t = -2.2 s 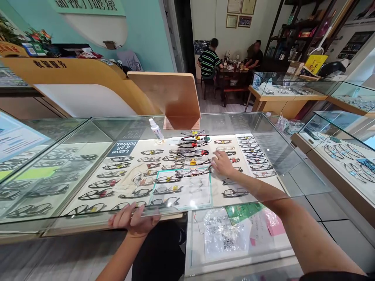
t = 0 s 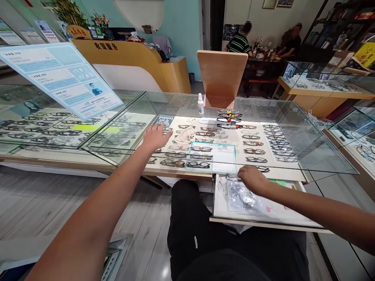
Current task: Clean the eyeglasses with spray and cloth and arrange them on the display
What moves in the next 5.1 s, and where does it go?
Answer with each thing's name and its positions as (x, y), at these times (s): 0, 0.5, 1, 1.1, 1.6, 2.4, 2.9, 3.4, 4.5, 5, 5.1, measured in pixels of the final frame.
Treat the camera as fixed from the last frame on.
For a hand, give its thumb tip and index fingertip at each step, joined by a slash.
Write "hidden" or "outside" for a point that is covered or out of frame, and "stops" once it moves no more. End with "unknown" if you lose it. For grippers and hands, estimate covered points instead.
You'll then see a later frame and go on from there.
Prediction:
thin-framed eyeglasses with yellow tag: (224, 154) (223, 165) (222, 164) (222, 163) (222, 162) (221, 161) (223, 157) stops
dark eyeglasses with red tag: (230, 126) (230, 126) (230, 126) (230, 126) (230, 126) (230, 126) (230, 126) (226, 125) (229, 165) (222, 148) (221, 149)
right hand: (241, 177)/(241, 182) (228, 166)/(226, 167) (225, 168)/(224, 163) (225, 168)/(223, 162) (224, 167)/(224, 160) (225, 166)/(225, 166) (217, 181)/(229, 185) (227, 130)/(230, 131) (225, 181)/(230, 166) (215, 156)/(222, 150) (214, 156)/(221, 150)

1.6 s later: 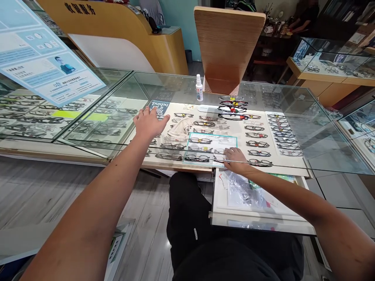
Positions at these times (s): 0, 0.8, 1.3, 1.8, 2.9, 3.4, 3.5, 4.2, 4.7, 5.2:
dark eyeglasses with red tag: (233, 116) (233, 116) (233, 116) (230, 116) (232, 163) (224, 142) stops
right hand: (225, 161)/(224, 153) (226, 160)/(225, 160) (219, 184)/(232, 186) (231, 121)/(233, 122) (227, 179)/(232, 162) (215, 149)/(223, 142) (214, 150)/(221, 142) (221, 202)/(224, 204) (217, 178)/(210, 153) (219, 174)/(215, 148)

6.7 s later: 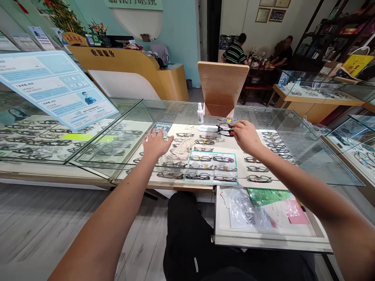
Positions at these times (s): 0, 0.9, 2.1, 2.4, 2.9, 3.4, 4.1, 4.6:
black eyeglasses with red tag: (227, 133) (232, 154) (224, 149) (224, 149) (212, 148) (202, 148) (202, 142) (203, 141)
black eyeglasses with yellow and red tags: (227, 127) (233, 151) (227, 145) stops
right hand: (234, 131)/(230, 133) (238, 156)/(233, 155) (226, 148)/(225, 150) (225, 148)/(224, 150) (212, 149)/(211, 147) (203, 151)/(202, 152) (203, 145)/(203, 144) (206, 140)/(206, 138)

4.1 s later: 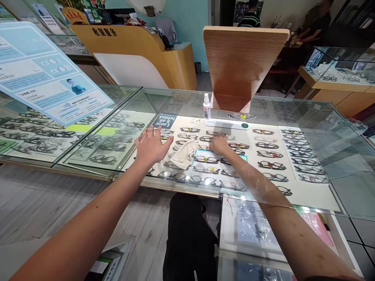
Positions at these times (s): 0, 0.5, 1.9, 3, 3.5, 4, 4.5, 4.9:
right hand: (210, 144)/(210, 142) (214, 138)/(214, 135) (203, 135)/(209, 133) (237, 150)/(236, 151) (239, 147)/(236, 149) (236, 146)/(236, 147) (231, 153)/(231, 154) (231, 226)/(242, 235)

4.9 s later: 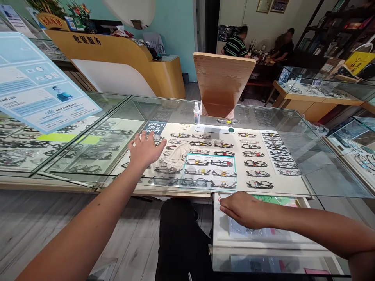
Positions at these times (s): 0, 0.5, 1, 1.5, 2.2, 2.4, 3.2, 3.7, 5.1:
light thin-rimmed eyeglasses with yellow tag: (227, 122) (226, 123) (230, 134) (240, 187) (222, 138) stops
white display drawer with glass front: (267, 222) (267, 222) (267, 222) (267, 222) (267, 222) (267, 222) (267, 222) (270, 222) (264, 197)
left hand: (165, 140)/(152, 133) (165, 139)/(152, 133) (165, 140)/(153, 133) (165, 140)/(152, 133) (163, 140)/(151, 133) (163, 139)/(151, 133) (162, 139)/(150, 132) (203, 173)/(196, 148) (212, 214)/(209, 170)
right hand: (222, 214)/(232, 222) (228, 129)/(226, 128) (235, 145)/(227, 137) (235, 208)/(234, 187) (216, 141)/(220, 141) (216, 142)/(220, 141) (231, 202)/(228, 202) (284, 236)/(283, 218) (306, 194)/(318, 175)

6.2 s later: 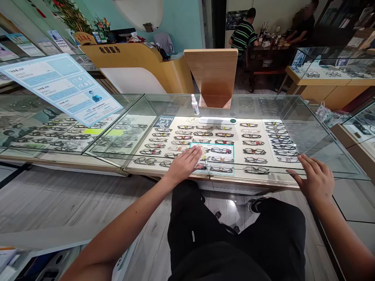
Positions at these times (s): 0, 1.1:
left hand: (203, 166)/(205, 151) (203, 184)/(197, 159)

